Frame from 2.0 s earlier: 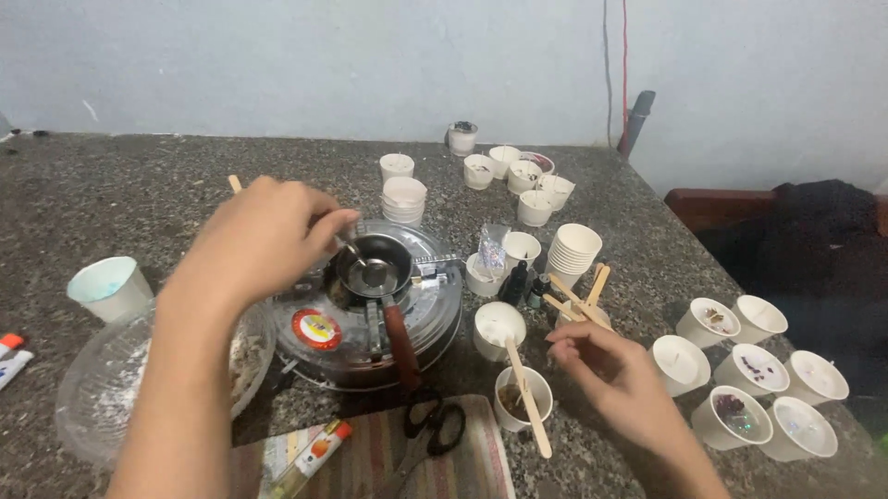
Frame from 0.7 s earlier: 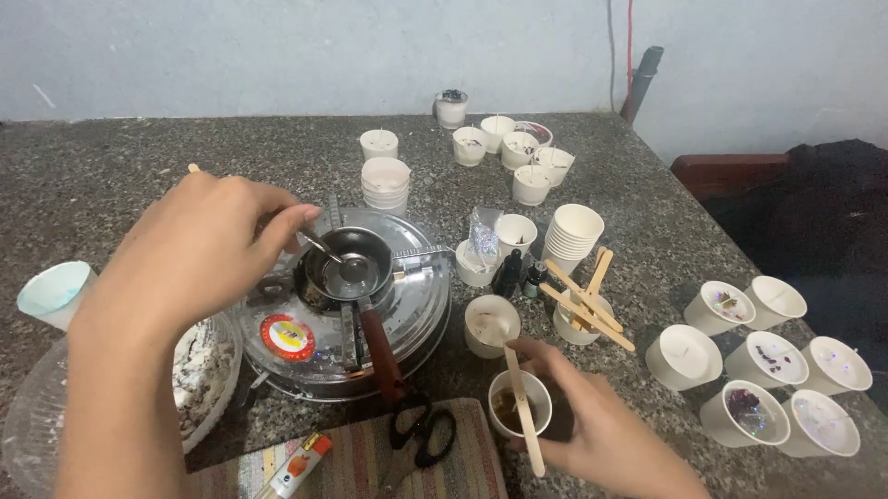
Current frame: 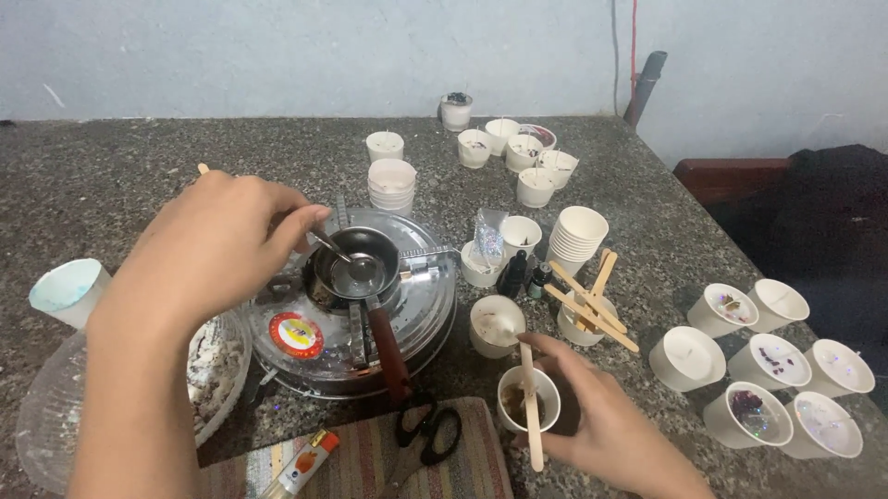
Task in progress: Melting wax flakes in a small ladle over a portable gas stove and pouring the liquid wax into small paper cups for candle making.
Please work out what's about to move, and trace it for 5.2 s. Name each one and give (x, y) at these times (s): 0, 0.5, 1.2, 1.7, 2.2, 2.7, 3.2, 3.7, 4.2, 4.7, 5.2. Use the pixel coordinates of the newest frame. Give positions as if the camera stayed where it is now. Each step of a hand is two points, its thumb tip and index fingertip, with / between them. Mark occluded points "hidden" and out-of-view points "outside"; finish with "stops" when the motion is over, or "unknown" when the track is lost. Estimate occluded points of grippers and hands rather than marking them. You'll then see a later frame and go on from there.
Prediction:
paper cup with brown contents: (529, 401) (526, 405) (524, 403) (575, 398) (618, 390) stops
wooden craft stick: (531, 406) (526, 409) (522, 406) (570, 402) (614, 390) (618, 397) stops
steel ladle with wooden handle: (359, 268) (359, 268) (359, 268) (359, 268) (359, 268) (359, 268) (359, 268) (353, 258) (352, 257) (437, 221) (519, 304)
metal spoon: (339, 251) (338, 251) (338, 250) (337, 250) (335, 250) (335, 249) (323, 237) (345, 247) (341, 251) (399, 221) (472, 368)
left hand: (319, 214)/(308, 241) (318, 216)/(314, 235) (314, 215)/(314, 233) (310, 220)/(305, 248) (303, 217)/(299, 246) (308, 221)/(307, 248) (289, 202)/(279, 250) (342, 216)/(344, 233) (331, 206)/(333, 241) (345, 204)/(357, 194) (334, 194)/(349, 166)
right hand: (523, 439)/(517, 338) (528, 450)/(516, 339) (511, 446)/(517, 332) (554, 436)/(583, 330) (582, 406)/(637, 335) (611, 439)/(677, 346) (393, 421)/(434, 361) (407, 321)/(418, 291) (428, 321)/(422, 338) (480, 336)/(482, 345) (529, 400)/(549, 416)

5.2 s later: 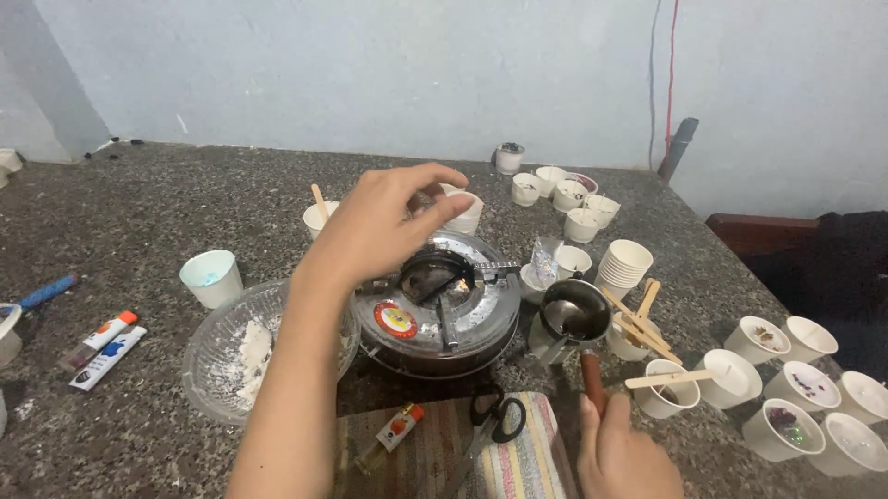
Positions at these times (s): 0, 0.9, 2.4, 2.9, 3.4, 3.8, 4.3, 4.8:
black-handled scissors: (487, 428) (483, 422) (493, 353) (529, 351) (525, 370) (521, 374) (521, 382) (517, 389)
clear plastic cup: hidden hidden hidden hidden outside outside (76, 314) (139, 379)
large blue fuel gel chunk: hidden hidden hidden hidden hidden outside (57, 302) (132, 366)
left hand: (471, 203)/(470, 187) (391, 168)/(393, 156) (397, 101)/(420, 105) unknown
right hand: (582, 402)/(598, 421) (495, 438)/(499, 440) (534, 378)/(506, 338) (558, 392)/(541, 339) (549, 403)/(530, 357) (548, 408)/(531, 358) (549, 417)/(527, 368) (545, 426)/(525, 374)

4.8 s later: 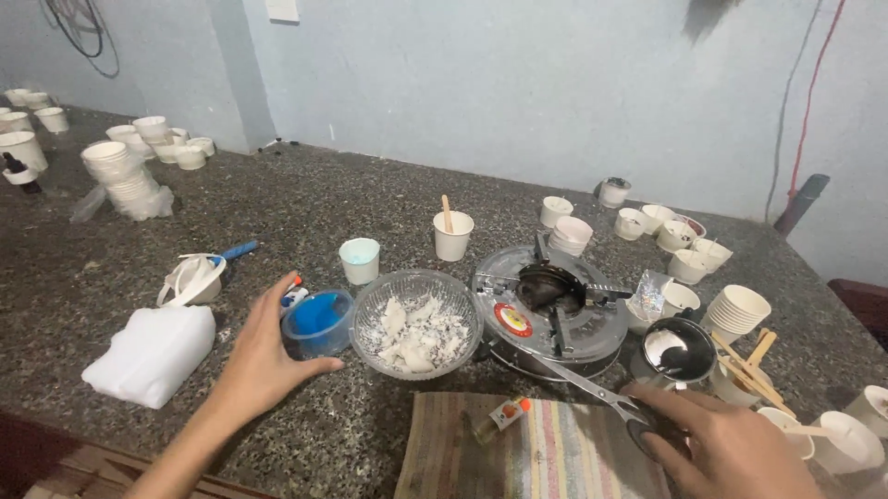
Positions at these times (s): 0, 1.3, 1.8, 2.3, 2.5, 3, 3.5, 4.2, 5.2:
black-handled scissors: (617, 402) (620, 370) (616, 364) (595, 362) (589, 366) (591, 383) (596, 381) (557, 391) (545, 369)
clear plastic cup: (319, 324) (511, 328) (517, 337) (522, 341) (522, 347) (518, 383) (512, 386) (511, 383) (512, 344)
large blue fuel gel chunk: (316, 313) (486, 302) (490, 311) (491, 315) (492, 319) (498, 354) (496, 357) (492, 357) (486, 339)
left hand: (344, 367)/(295, 275) (513, 382)/(469, 255) (529, 386)/(470, 260) (530, 391)/(462, 257) (523, 396)/(463, 256) (505, 436)/(494, 282) (485, 438)/(502, 280) (493, 427)/(510, 289) (501, 398)/(500, 263)
right hand: (646, 438)/(629, 389) (616, 385)/(587, 371) (618, 375)/(584, 363) (599, 375)/(566, 364) (588, 381)/(556, 367) (617, 404)/(576, 384) (605, 396)/(568, 388) (590, 441)/(569, 396) (569, 416)/(554, 356)

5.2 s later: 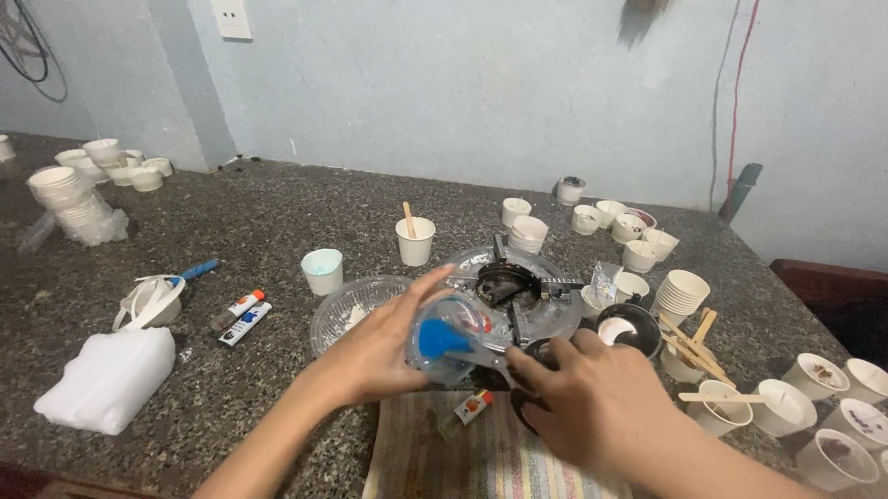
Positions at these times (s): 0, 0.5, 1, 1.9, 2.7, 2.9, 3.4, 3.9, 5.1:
black-handled scissors: (499, 362) (536, 348) (557, 324) (566, 314) (585, 300) (578, 308) (573, 333) (574, 323) (517, 339)
clear plastic cup: (447, 337) (440, 331) (402, 321) (40, 327) (40, 327) (40, 327) hidden hidden hidden
large blue fuel gel chunk: (441, 338) (475, 308) (490, 270) (508, 259) (523, 239) (506, 269) (521, 330) (504, 323) (510, 343)
paper cup with pale blue residue: (322, 270) (322, 270) (322, 270) (322, 270) (410, 249) (475, 279) (515, 329) (496, 323) (506, 343)
left hand: (457, 393)/(450, 264) (456, 384)/(417, 250) (421, 360)/(382, 243) (168, 262)/(77, 196) (431, 288)/(376, 186) (501, 319)/(447, 221) (532, 363)/(501, 277) (521, 353)/(477, 278) (533, 372)/(489, 285)
right hand: (523, 405)/(508, 349) (555, 385)/(535, 351) (572, 339)/(539, 329) (589, 328)/(553, 321) (600, 316)/(566, 308) (599, 332)/(566, 313) (600, 360)/(580, 332) (608, 357)/(573, 342) (557, 343)/(576, 362)

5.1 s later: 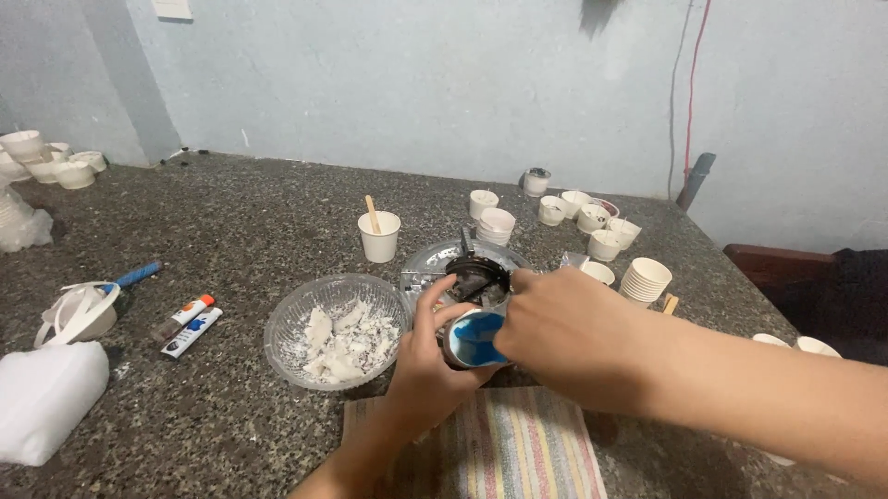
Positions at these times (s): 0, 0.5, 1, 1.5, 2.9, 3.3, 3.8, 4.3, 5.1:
black-handled scissors: (486, 335) (528, 332) (555, 312) (510, 272) (507, 274) (502, 268) (516, 278) (506, 282) (500, 332)
large blue fuel gel chunk: (479, 340) (490, 339) (482, 331) (439, 298) (439, 302) (438, 301) (441, 302) (439, 306) (454, 311)
paper cup with pale blue residue: (475, 341) (481, 339) (472, 329) (432, 301) (432, 303) (431, 303) (434, 304) (433, 307) (444, 314)
left hand: (504, 369)/(455, 281) (497, 374)/(459, 284) (490, 366)/(450, 277) (461, 324)/(398, 261) (461, 328)/(404, 265) (462, 327)/(402, 264) (463, 331)/(407, 266) (456, 332)/(404, 266) (463, 338)/(420, 274)
right hand: (527, 338)/(546, 356) (584, 356)/(572, 336) (598, 342)/(566, 318) (566, 248)/(562, 261) (555, 253)/(553, 263) (552, 256)/(543, 261) (563, 262)/(554, 270) (566, 296)/(516, 267) (535, 347)/(535, 343)

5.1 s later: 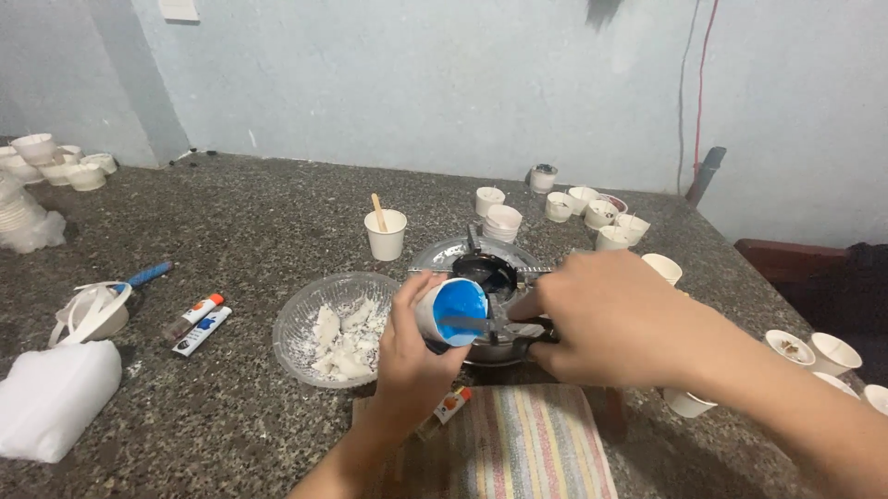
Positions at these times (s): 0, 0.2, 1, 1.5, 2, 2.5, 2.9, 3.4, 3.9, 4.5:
black-handled scissors: (508, 330) (525, 311) (568, 277) (572, 279) (572, 280) (578, 289) (579, 283) (549, 271) (550, 289) (532, 302)
large blue fuel gel chunk: (461, 309) (456, 305) (332, 279) (275, 267) stops
paper cup with pale blue residue: (451, 312) (446, 310) (270, 276) (266, 277) stops
small blue fuel gel sliver: hidden hidden (497, 241) (504, 244) (505, 240) (522, 248) (519, 230) (490, 215) (502, 263) (490, 277)
lighter with orange top: (447, 410) (447, 410) (447, 410) (447, 410) (447, 410) (466, 380) (517, 270) (489, 259) (429, 240) (411, 236)
left hand: (470, 336)/(427, 272) (467, 335)/(424, 269) (290, 285)/(249, 255) (286, 284)/(251, 261) (429, 347)/(420, 352) (463, 388)/(436, 398) (506, 240)/(516, 271) (478, 237)/(480, 283) (397, 218)/(437, 259) (377, 216)/(425, 254)
right hand: (542, 345)/(542, 340) (566, 335)/(533, 305) (587, 300)/(569, 276) (591, 304)/(572, 279) (583, 307)/(568, 281) (595, 315)/(583, 291) (594, 303)/(576, 279) (569, 306)/(558, 269) (569, 322)/(562, 299) (535, 327)/(536, 309)

